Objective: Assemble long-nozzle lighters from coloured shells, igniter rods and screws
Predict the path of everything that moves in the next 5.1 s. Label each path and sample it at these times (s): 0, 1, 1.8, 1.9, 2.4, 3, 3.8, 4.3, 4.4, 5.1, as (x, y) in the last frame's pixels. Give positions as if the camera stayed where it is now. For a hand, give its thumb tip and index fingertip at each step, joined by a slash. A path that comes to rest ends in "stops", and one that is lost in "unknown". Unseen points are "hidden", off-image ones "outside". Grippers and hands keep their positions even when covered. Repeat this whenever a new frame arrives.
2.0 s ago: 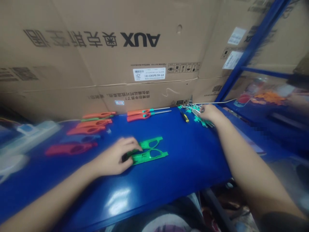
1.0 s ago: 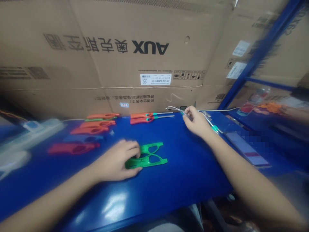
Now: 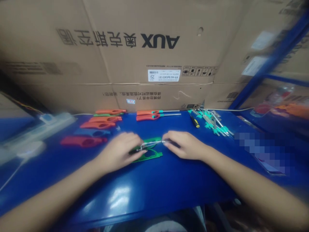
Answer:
metal igniter rod with teal collar and wires: (163, 141) (162, 145) (161, 153) (161, 153) (160, 155) (159, 155) (155, 156) (156, 157) stops
left hand: (144, 152)/(141, 149) (142, 147)/(141, 146) (142, 154)/(143, 153) (142, 153)/(143, 152) (144, 154)/(138, 159) (146, 153)/(141, 157) (147, 153)/(143, 158) (147, 159)/(141, 161) (147, 161)/(142, 162) (141, 162)/(145, 158)
right hand: (165, 145)/(162, 142) (166, 149)/(159, 144) (165, 154)/(162, 154) (165, 155)/(161, 154) (164, 157)/(159, 154) (162, 153)/(164, 157) (158, 159)/(156, 158) (159, 156)/(161, 154) (158, 156)/(161, 154) (162, 154)/(158, 156)

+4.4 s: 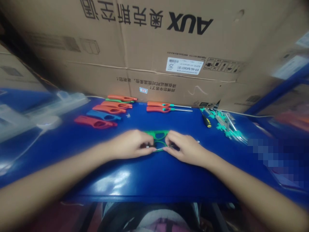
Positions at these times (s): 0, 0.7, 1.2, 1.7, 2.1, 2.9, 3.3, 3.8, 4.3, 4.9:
left hand: (154, 151)/(149, 151) (149, 151)/(153, 148) (149, 149)/(152, 147) (150, 152)/(152, 149) (150, 157)/(152, 152) (151, 156)/(154, 150) (151, 158)/(155, 151) (149, 158)/(158, 151) (151, 158)/(160, 151) (152, 157)/(161, 152)

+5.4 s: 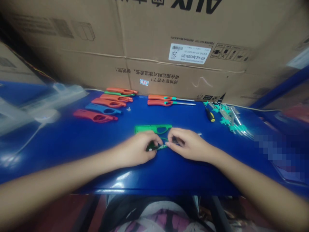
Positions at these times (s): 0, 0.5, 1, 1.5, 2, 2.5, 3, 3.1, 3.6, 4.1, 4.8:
left hand: (154, 152)/(162, 147) (155, 151)/(163, 147) (154, 151)/(163, 146) (155, 151)/(163, 146) (154, 151)/(165, 148) (154, 150)/(161, 149) (153, 147)/(158, 145) (153, 144)/(156, 144) (154, 139)/(157, 141) stops

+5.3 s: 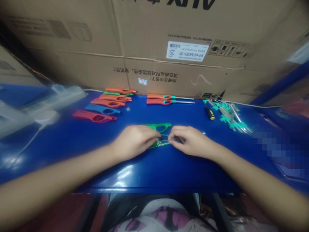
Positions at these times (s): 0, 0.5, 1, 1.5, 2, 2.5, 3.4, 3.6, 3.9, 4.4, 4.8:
green lighter shell half, open side up: (155, 144) (155, 144) (155, 144) (157, 144) (159, 145) (160, 143) (162, 140) (162, 141) (162, 141) (162, 142) (160, 142)
metal igniter rod with teal collar and wires: (168, 141) (168, 141) (169, 141) (169, 141) (173, 141) (174, 140) (173, 140) stops
left hand: (157, 139)/(160, 139) (157, 139)/(160, 140) (154, 139)/(156, 139) (154, 144)/(154, 142) (157, 151)/(159, 142) (157, 147)/(160, 142) (157, 143)/(165, 142) (155, 143)/(165, 142) (153, 143)/(165, 142) (158, 145)/(165, 142) (158, 145)/(164, 139)

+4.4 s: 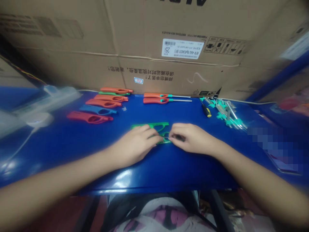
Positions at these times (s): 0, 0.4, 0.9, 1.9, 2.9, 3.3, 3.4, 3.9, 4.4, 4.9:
metal igniter rod with teal collar and wires: (170, 140) (169, 141) (173, 140) (190, 137) stops
small teal plastic trigger: hidden hidden hidden hidden (210, 109) (179, 125) (177, 124) (170, 121) (168, 124) (164, 139)
right hand: (172, 139)/(171, 140) (171, 138)/(169, 140) (172, 140)/(171, 141) (219, 110)/(221, 107) (211, 113)/(208, 109) (180, 129)/(178, 126) (182, 128)/(178, 125) (177, 127)/(177, 127) (174, 127)/(175, 128) (172, 140)/(172, 142)

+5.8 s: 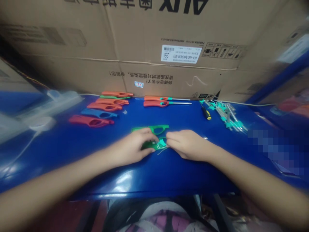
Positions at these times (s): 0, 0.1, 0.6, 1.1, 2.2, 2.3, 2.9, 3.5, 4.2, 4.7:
green lighter shell half, open side up: (153, 146) (153, 146) (153, 146) (155, 146) (159, 147) (159, 147) (161, 145) (162, 143) (156, 144) (156, 144)
left hand: (154, 148)/(159, 144) (154, 149)/(159, 144) (154, 149)/(159, 143) (154, 149)/(161, 142) (154, 148)/(164, 143) (154, 148)/(164, 143) (150, 148)/(164, 143) (155, 147)/(163, 143) (161, 140)/(166, 138) (160, 137)/(158, 139)
right hand: (170, 144)/(171, 147) (170, 144)/(172, 147) (170, 145)/(171, 148) (172, 147)/(171, 149) (171, 146)/(172, 150) (171, 146)/(172, 150) (190, 115)/(188, 116) (218, 113)/(221, 113) (160, 144)/(163, 141) (168, 152)/(165, 152)

